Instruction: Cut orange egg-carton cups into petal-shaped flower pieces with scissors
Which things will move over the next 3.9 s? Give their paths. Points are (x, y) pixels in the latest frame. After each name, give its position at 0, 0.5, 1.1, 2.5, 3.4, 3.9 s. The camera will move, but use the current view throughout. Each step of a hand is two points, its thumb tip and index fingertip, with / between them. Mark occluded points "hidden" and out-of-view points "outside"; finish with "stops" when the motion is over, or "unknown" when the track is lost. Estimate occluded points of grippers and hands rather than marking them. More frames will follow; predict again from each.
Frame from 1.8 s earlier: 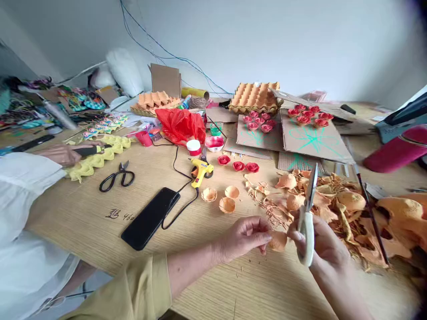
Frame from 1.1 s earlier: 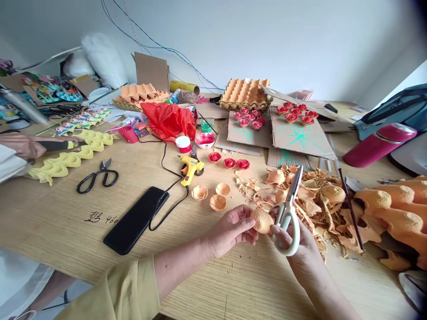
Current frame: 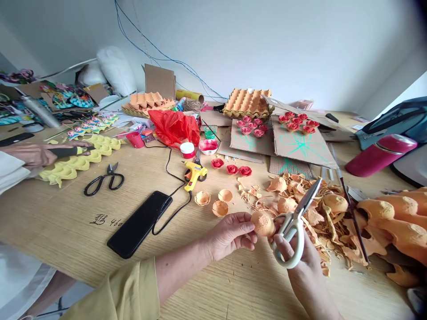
white-handled scissors: (295, 222) (259, 238) (257, 241) stops
large orange egg-carton cup: (263, 223) (236, 189) (243, 197) stops
left hand: (256, 226)/(255, 228) (229, 194)/(228, 195) (239, 203)/(239, 202) (247, 207)/(248, 206) (238, 200)/(242, 200) (245, 206)/(242, 208)
right hand: (273, 236)/(275, 223) (255, 259)/(255, 260) (253, 256)/(250, 261) (252, 252)/(258, 266) (259, 256)/(252, 264) (253, 256)/(250, 264)

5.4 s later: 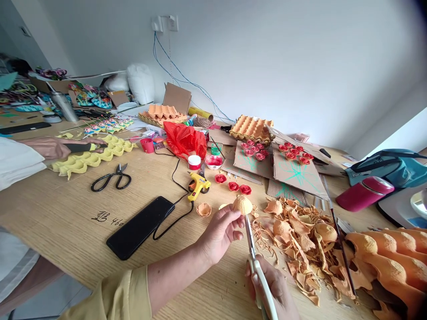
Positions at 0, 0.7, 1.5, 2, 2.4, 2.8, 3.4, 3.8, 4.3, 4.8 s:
large orange egg-carton cup: (242, 205) (246, 209) (247, 215) (247, 215) (247, 214) (238, 203) (246, 210) (245, 211) (247, 214) (246, 215)
left hand: (242, 212)/(240, 214) (247, 217)/(241, 220) (253, 224)/(246, 224) (253, 225)/(245, 225) (254, 225)/(249, 224) (237, 208)/(235, 209) (246, 216)/(242, 218) (249, 219)/(244, 220) (252, 224)/(250, 222) (251, 224)/(247, 223)
right hand: (249, 274)/(250, 286) (250, 268)/(247, 278) (254, 270)/(248, 277) (254, 267)/(250, 280) (253, 268)/(254, 285) (250, 276)/(246, 286) (252, 269)/(245, 277) (252, 274)/(245, 279) (254, 273)/(247, 278) (254, 271)/(250, 282)

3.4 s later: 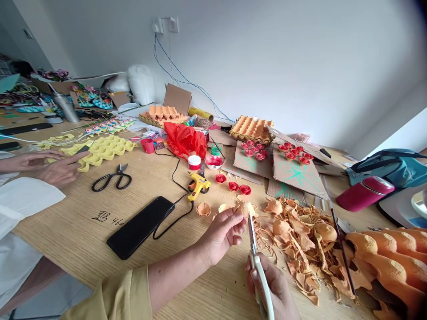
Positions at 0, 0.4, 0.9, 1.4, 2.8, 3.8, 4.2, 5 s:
white-handled scissors: (256, 257) (254, 258) (257, 259) (257, 258) (270, 252) (267, 253) (255, 256) (257, 259)
left hand: (245, 215)/(241, 218) (248, 219)/(243, 220) (251, 224)/(249, 222) (250, 223)/(246, 223) (234, 218)/(237, 213) (243, 217)/(240, 216) (239, 213)/(238, 211) (244, 219)/(243, 216)
right hand: (251, 268)/(245, 277) (251, 273)/(244, 279) (253, 272)/(247, 278) (253, 270)/(249, 281) (259, 270)/(253, 259) (259, 264)/(258, 264) (247, 267)/(248, 270) (249, 264)/(249, 273)

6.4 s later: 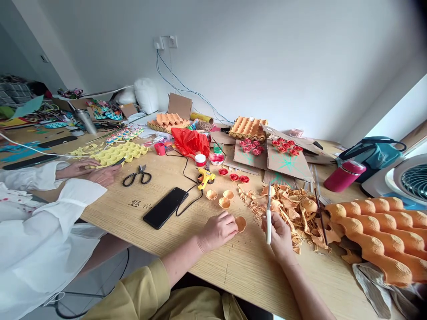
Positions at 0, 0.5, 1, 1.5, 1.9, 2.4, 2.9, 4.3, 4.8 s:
white-handled scissors: (269, 213) (269, 212) (271, 215) (269, 214) (267, 213) (266, 213) (264, 215) (263, 216) (259, 209)
large orange egg-carton cup: (240, 224) (246, 201) (246, 194) stops
medium orange egg-carton cup: (225, 204) (225, 204) (225, 204) (231, 199) (239, 195) (235, 185) stops
small orange egg-carton cup: (228, 195) (228, 195) (228, 195) (228, 195) (228, 195) (228, 195) (228, 195) (231, 195) (240, 202)
left hand: (237, 231)/(235, 232) (243, 211)/(240, 215) (224, 207)/(224, 203) (230, 209)/(229, 204) (236, 209)/(234, 209) (222, 188)/(225, 188) (203, 189)/(207, 183) (236, 193)/(234, 194) (235, 197)/(233, 199)
right hand: (262, 217)/(263, 223) (262, 217)/(262, 220) (264, 219)/(264, 222) (264, 217)/(264, 222) (261, 215)/(263, 221) (262, 217)/(263, 221) (260, 218)/(262, 225) (258, 219)/(260, 225) (252, 214)/(256, 213)

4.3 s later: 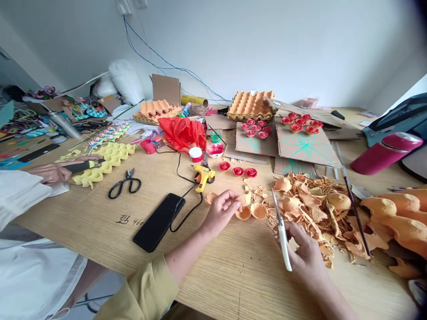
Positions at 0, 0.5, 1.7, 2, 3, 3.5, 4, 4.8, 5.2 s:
white-handled scissors: (281, 228) (275, 219) (252, 206) (264, 205) (265, 222) (259, 223) stops
small orange egg-carton cup: (236, 201) (249, 211) (238, 207) (237, 208) (244, 210) (245, 216) (243, 215) (238, 207) (237, 207)
left hand: (242, 203)/(240, 203) (241, 211)/(239, 211) (241, 209)/(238, 208) (237, 209)/(236, 211) (242, 210)/(241, 207) (249, 217)/(243, 214) (245, 215)/(242, 215) (239, 207)/(236, 207) (239, 206)/(236, 206)
right hand: (275, 235)/(278, 242) (266, 226)/(271, 225) (255, 214)/(253, 213) (261, 214)/(260, 212) (260, 229)/(262, 233) (259, 231)/(268, 238) (260, 232)/(264, 235) (258, 230)/(263, 235) (258, 230)/(261, 227)

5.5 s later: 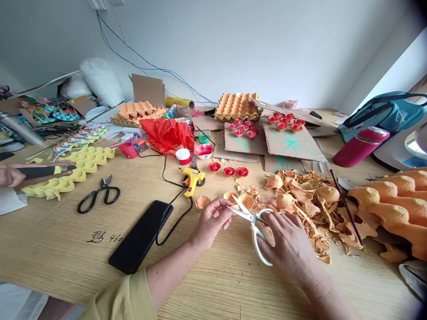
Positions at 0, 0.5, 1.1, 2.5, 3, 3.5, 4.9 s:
white-handled scissors: (254, 222) (252, 224) (252, 225) (252, 229) (252, 230) stops
left hand: (236, 208)/(232, 209) (239, 211)/(237, 213) (245, 217)/(241, 216) (241, 220)/(240, 219) (240, 220)/(241, 218) (243, 221)/(241, 222) (239, 222)/(238, 220)
right hand: (257, 232)/(259, 223) (256, 233)/(259, 226) (255, 235)/(258, 225) (252, 242)/(257, 235) (252, 242)/(258, 239) stops

